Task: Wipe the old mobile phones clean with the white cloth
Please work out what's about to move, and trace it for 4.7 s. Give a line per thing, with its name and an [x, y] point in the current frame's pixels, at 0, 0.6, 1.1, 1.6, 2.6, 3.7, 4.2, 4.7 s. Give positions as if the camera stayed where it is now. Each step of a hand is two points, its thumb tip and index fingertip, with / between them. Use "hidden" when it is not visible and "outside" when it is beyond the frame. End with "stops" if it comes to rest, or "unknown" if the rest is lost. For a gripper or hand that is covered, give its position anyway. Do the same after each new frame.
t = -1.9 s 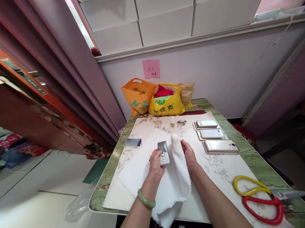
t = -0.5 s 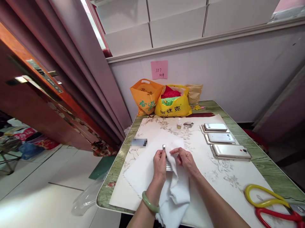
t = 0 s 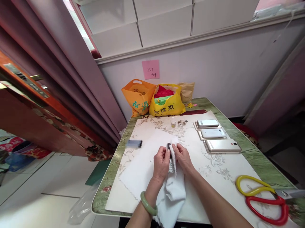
white keypad mobile phone: [170, 158] [174, 156] [172, 150] [169, 138] [169, 155] [164, 155] [166, 156] [167, 155]
white cloth: [173, 184] [175, 182] [173, 183] [173, 179] [168, 182] [167, 179] stops
left hand: [170, 151]/[170, 154] [174, 147]/[172, 154] [173, 144]/[171, 151] [165, 136]/[166, 141] [168, 150]/[168, 154] [163, 152]/[161, 154] stops
right hand: [172, 145]/[174, 151] [177, 142]/[175, 150] [176, 143]/[175, 150] [174, 144]/[173, 151] [181, 143]/[179, 150] [170, 148]/[172, 150] [172, 147]/[174, 151] [175, 146]/[177, 152]

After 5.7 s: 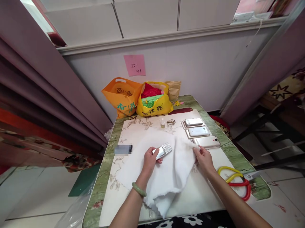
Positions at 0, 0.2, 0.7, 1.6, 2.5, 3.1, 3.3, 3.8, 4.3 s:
white keypad mobile phone: [163, 151] [165, 156] [158, 158] [163, 155] [159, 155] [157, 154] [158, 155] stops
white cloth: [167, 172] [165, 175] [163, 179] [161, 182] [162, 180] [161, 184] [160, 185] [166, 177] [163, 179]
right hand: [194, 148]/[193, 147] [196, 144]/[195, 144] [170, 157]/[166, 149] [163, 168]/[167, 150] [161, 164]/[161, 149] [160, 168]/[160, 151] [160, 165]/[162, 149] [172, 157]/[167, 149] [172, 148]/[169, 142]

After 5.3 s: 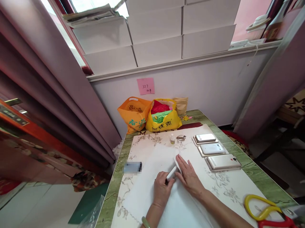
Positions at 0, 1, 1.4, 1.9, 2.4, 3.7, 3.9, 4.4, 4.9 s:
white keypad mobile phone: [171, 174] [173, 176] [174, 177] [175, 177] [176, 182] [172, 179] [176, 176] [177, 182] [178, 177]
white cloth: [175, 200] [171, 179] [177, 204] [181, 209] [181, 210] [180, 220] [181, 211] [181, 212] [183, 206]
left hand: [173, 178]/[172, 176] [166, 166]/[176, 166] [163, 166]/[176, 162] [165, 165]/[177, 162] [165, 165]/[177, 163] [164, 166]/[174, 164] [164, 166]/[175, 161] [167, 165]/[176, 162] [176, 172]/[176, 165]
right hand: [177, 171]/[177, 156] [176, 203]/[170, 183] [175, 188]/[173, 166] [172, 175]/[171, 158] [173, 185]/[170, 166] [175, 202]/[172, 175] [174, 181]/[175, 161] [175, 181]/[173, 164] [209, 163]/[207, 162]

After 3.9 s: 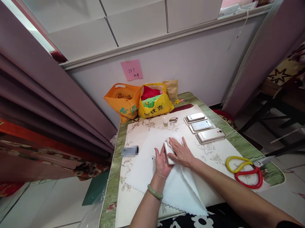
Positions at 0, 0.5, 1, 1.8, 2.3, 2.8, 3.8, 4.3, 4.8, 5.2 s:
white keypad mobile phone: [169, 153] [170, 158] [171, 154] hidden hidden [169, 153] [167, 160] stops
left hand: [158, 147]/[167, 142] [160, 146]/[168, 142] [168, 150]/[169, 144] [159, 147]/[169, 144] [157, 147]/[165, 145] [156, 147]/[168, 142] [157, 147]/[168, 141] [157, 148]/[169, 142] [156, 151]/[162, 142] [155, 148]/[167, 142]
right hand: [168, 158]/[167, 141] [168, 157]/[165, 144] [196, 138]/[195, 138] [174, 150]/[170, 146] [160, 164]/[158, 147] [174, 142]/[175, 136] [157, 145]/[160, 136] [163, 140]/[166, 132] [152, 158]/[151, 146] [155, 144]/[157, 135]

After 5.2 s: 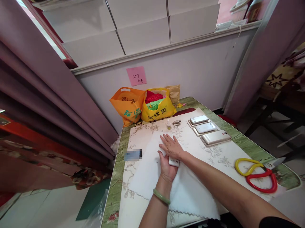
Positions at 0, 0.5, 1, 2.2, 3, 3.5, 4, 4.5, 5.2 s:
white cloth: [180, 181] [179, 182] [180, 187] [181, 183] [183, 185] [180, 184] [181, 185] [180, 188] [181, 185]
right hand: [160, 145]/[161, 137] [172, 146]/[173, 136] [159, 168]/[156, 152] [185, 149]/[185, 151] [184, 149]/[180, 148] [158, 154]/[159, 143] [161, 148]/[163, 137] [159, 162]/[158, 148] [166, 143]/[168, 133]

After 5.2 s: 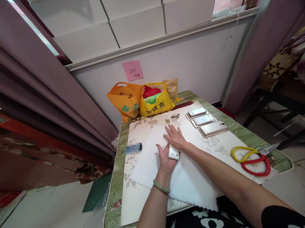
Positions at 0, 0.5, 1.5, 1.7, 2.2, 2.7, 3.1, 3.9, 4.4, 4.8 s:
left hand: [158, 142]/[173, 137] [159, 147]/[162, 137] [159, 143]/[172, 138] [159, 143]/[172, 139] [159, 143]/[172, 138] [161, 142]/[172, 136] [159, 144]/[166, 136] [159, 143]/[172, 136] [158, 142]/[167, 135] [159, 141]/[173, 135]
right hand: [164, 135]/[166, 127] [157, 159]/[154, 144] [182, 140]/[186, 127] [187, 142]/[189, 130] [190, 127]/[193, 119] [171, 133]/[171, 125] [159, 157]/[154, 143] [165, 142]/[166, 132] [156, 145]/[155, 135] [166, 135]/[167, 127]

